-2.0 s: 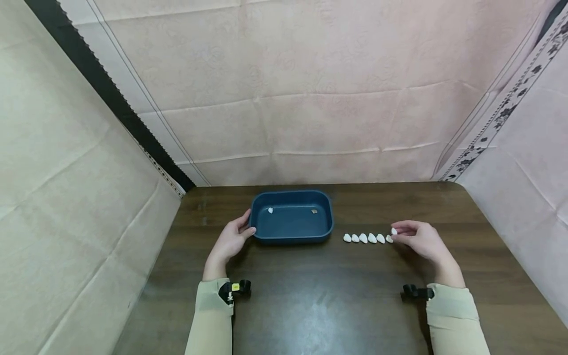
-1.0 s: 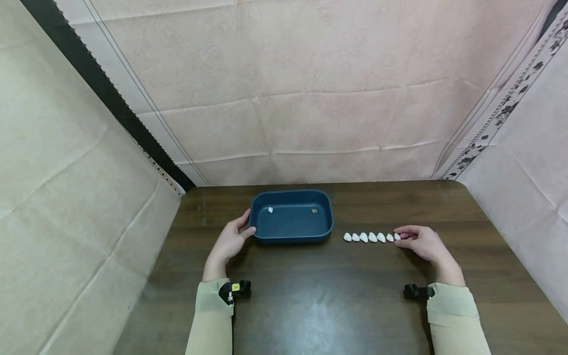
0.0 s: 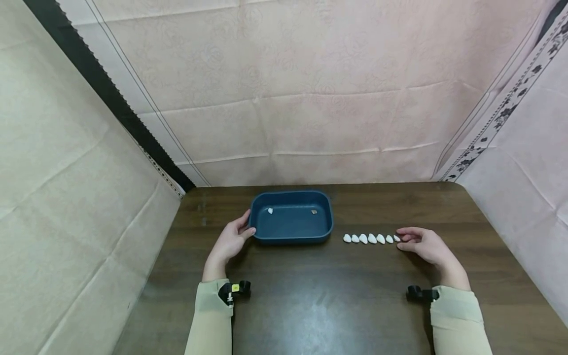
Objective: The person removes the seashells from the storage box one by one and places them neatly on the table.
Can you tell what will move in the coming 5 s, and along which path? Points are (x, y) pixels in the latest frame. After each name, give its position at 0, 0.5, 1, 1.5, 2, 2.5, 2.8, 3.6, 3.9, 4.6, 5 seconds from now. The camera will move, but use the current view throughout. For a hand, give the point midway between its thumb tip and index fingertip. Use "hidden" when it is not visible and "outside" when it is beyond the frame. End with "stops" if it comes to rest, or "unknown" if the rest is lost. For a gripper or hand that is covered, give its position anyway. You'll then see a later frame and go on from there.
right hand: (395, 239) (397, 239) (386, 230) (332, 219) (279, 211) (267, 212) (265, 214) (264, 219) (264, 219) (266, 217) (275, 207)

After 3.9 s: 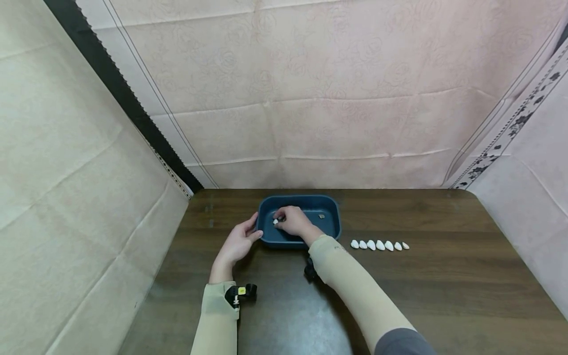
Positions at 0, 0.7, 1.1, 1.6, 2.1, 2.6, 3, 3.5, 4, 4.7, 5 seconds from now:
small white seashell: (276, 221) (277, 219) (287, 210) (318, 205) (355, 210) (402, 226) (410, 234) (418, 241) (414, 244) stops
right hand: (271, 221) (273, 219) (282, 210) (314, 204) (351, 209) (397, 224) (405, 233) (413, 242) stops

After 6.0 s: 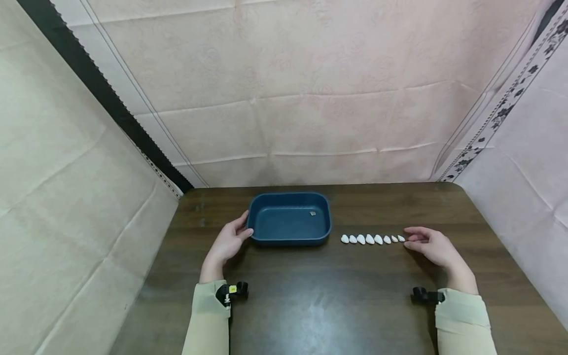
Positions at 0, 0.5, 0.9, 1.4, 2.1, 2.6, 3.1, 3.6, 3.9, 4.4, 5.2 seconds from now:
tiny white and brown seashell: (312, 213) (312, 213) (312, 213) (312, 213) (312, 213) (312, 213) (312, 213) (312, 213) (284, 230) stops
right hand: (402, 238) (403, 238) (394, 231) (355, 220) (296, 214) (297, 207) (294, 213) (288, 215) (279, 226) stops

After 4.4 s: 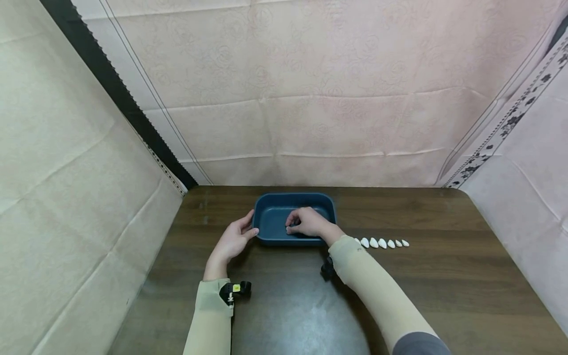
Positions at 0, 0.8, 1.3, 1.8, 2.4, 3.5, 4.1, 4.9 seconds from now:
tiny white and brown seashell: (288, 228) (286, 226) (286, 225) (286, 224) (284, 224) (287, 220) (326, 207) (413, 236)
right hand: (285, 230) (284, 229) (285, 222) (286, 220) (284, 226) (284, 221) (323, 209) (409, 236)

